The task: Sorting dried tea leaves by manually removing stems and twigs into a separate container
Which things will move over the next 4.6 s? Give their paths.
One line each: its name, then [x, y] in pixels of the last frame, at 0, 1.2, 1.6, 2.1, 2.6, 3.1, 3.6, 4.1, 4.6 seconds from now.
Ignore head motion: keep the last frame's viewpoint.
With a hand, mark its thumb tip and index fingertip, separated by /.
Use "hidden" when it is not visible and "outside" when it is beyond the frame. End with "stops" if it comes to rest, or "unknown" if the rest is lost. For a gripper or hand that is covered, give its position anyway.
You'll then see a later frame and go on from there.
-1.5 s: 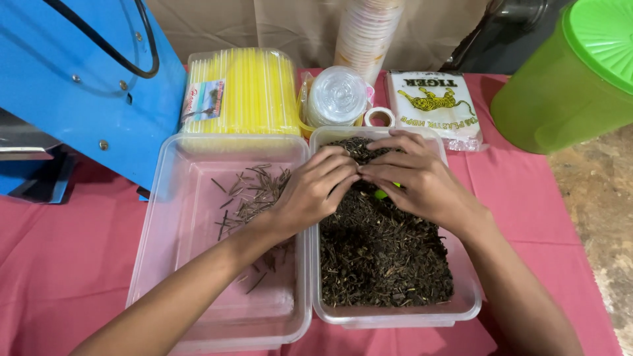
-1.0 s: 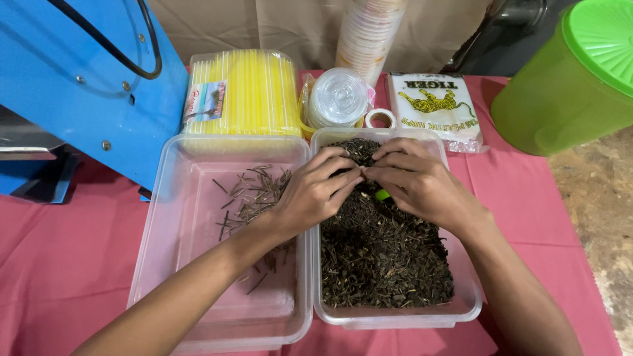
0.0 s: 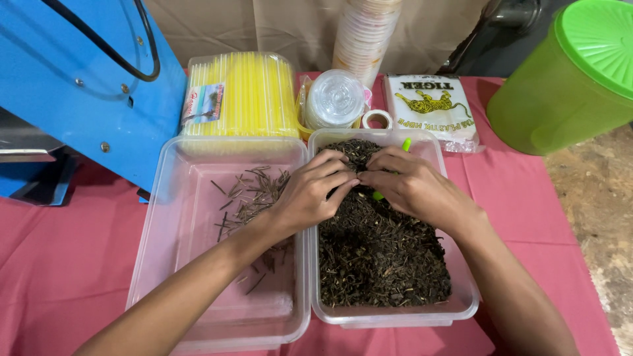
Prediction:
small brown tea stems: [357, 178] [360, 183] [324, 199] [276, 244] hidden hidden hidden hidden hidden
left hand: [355, 180]/[357, 180] [354, 186]/[353, 185] [319, 201]/[324, 198] [271, 255]/[276, 245] [317, 208]/[318, 195] [324, 221]/[323, 213] [341, 214]/[331, 213] [341, 184]/[356, 165] [331, 199]/[338, 177]
right hand: [372, 185]/[364, 181] [370, 189]/[368, 187] [331, 207]/[318, 201] [286, 252]/[273, 241] [342, 200]/[338, 188] [372, 203]/[395, 207] [361, 232]/[359, 222] [372, 186]/[367, 182] [370, 195]/[364, 186]

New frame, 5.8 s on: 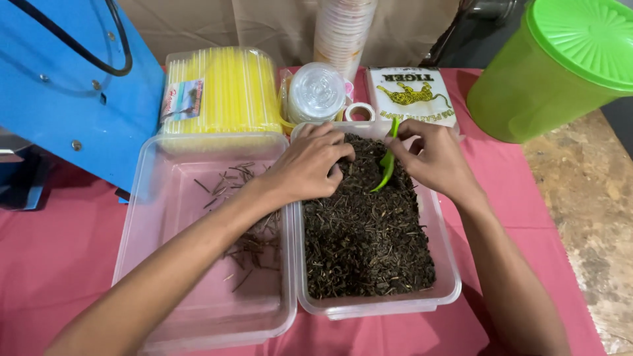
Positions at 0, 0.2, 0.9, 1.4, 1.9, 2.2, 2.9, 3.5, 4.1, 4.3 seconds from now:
green plastic scoop: [389, 160] [400, 139] [407, 190] [386, 167] [389, 163] [388, 131] [402, 125] [398, 150] [395, 133] [395, 133]
left hand: [334, 168]/[347, 161] [347, 161]/[353, 151] [335, 169]/[350, 158] [350, 222]/[360, 179] [347, 170]/[355, 152] [344, 157]/[349, 140] [338, 167]/[345, 151] [339, 161]/[349, 153] [339, 171]/[341, 165] [337, 163]/[342, 162]
right hand: [390, 146]/[391, 144] [408, 123]/[414, 125] [398, 168]/[399, 162] [386, 177]/[381, 167] [400, 149]/[397, 140] [403, 128]/[413, 119] [422, 119]/[421, 109] [396, 145]/[398, 122] [363, 169]/[355, 162] [368, 164]/[363, 160]

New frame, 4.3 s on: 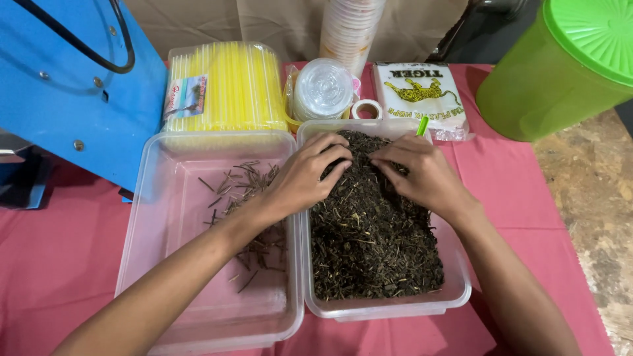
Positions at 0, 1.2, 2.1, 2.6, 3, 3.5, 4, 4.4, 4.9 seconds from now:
left hand: [345, 163]/[349, 162] [328, 164]/[338, 152] [341, 163]/[349, 153] [343, 164]/[350, 154] [353, 178]/[356, 177] [344, 169]/[355, 162] [343, 165]/[349, 155] [344, 169]/[351, 158] [350, 174]/[355, 164]
right hand: [376, 165]/[371, 160] [386, 172]/[381, 167] [397, 162]/[389, 148] [397, 155]/[392, 148] [363, 182]/[360, 176] [385, 175]/[380, 169] [373, 169]/[369, 162] [368, 171]/[363, 162] [367, 170]/[361, 166]

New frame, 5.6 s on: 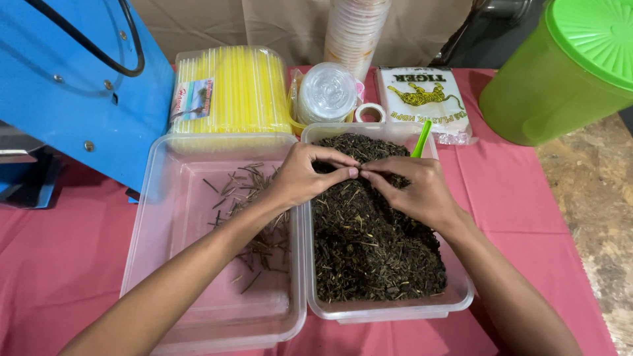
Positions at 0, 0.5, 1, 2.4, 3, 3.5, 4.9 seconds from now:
left hand: [354, 172]/[361, 162] [351, 166]/[358, 161] [348, 157]/[349, 149] [333, 142]/[332, 136] [321, 140]/[324, 133] [317, 136]/[318, 133] [333, 150]/[336, 148]
right hand: [369, 174]/[362, 171] [366, 176]/[358, 170] [382, 165]/[379, 156] [340, 185]/[350, 148] [336, 176]/[351, 147] [315, 191]/[314, 162] [391, 168]/[380, 163]

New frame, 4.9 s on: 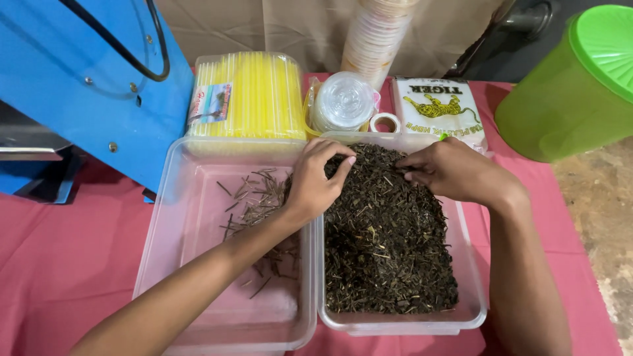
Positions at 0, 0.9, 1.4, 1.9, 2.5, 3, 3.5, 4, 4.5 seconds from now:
left hand: [349, 158]/[352, 157] [354, 168]/[357, 166] [354, 169]/[358, 166] [358, 165]/[362, 163] [359, 166]/[366, 162] [360, 165]/[365, 160] [358, 169]/[361, 165] [360, 167]/[369, 165] [357, 167]/[363, 146]
right hand: [407, 179]/[395, 173] [414, 174]/[407, 174] [412, 175]/[410, 170] [406, 169]/[402, 168] [374, 171]/[367, 164] [367, 168]/[362, 161] stops

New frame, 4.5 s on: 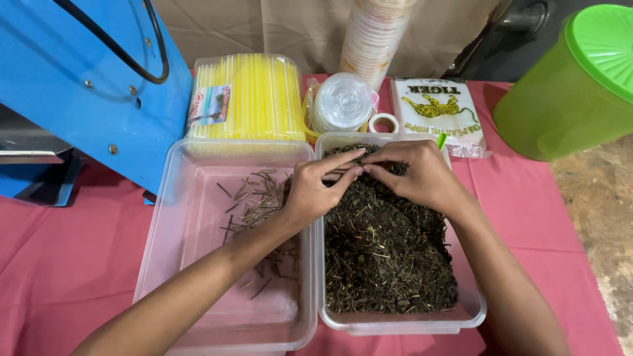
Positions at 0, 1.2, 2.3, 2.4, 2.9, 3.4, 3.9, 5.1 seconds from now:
small brown tea stems: [360, 168] [362, 166] [366, 175] [367, 178] [368, 178] [369, 173] [368, 164] hidden
left hand: [357, 169]/[363, 147] [357, 167]/[364, 165] [361, 175]/[368, 173] [362, 180]/[368, 178] [362, 178]/[366, 178] [361, 177]/[368, 176] [364, 166]/[368, 164] [318, 194]/[324, 187]
right hand: [368, 170]/[361, 164] [371, 165]/[367, 158] [373, 179]/[366, 174] [373, 186]/[369, 180] [373, 184]/[368, 178] [379, 177]/[374, 169] [377, 171]/[368, 165] [388, 154]/[387, 137]

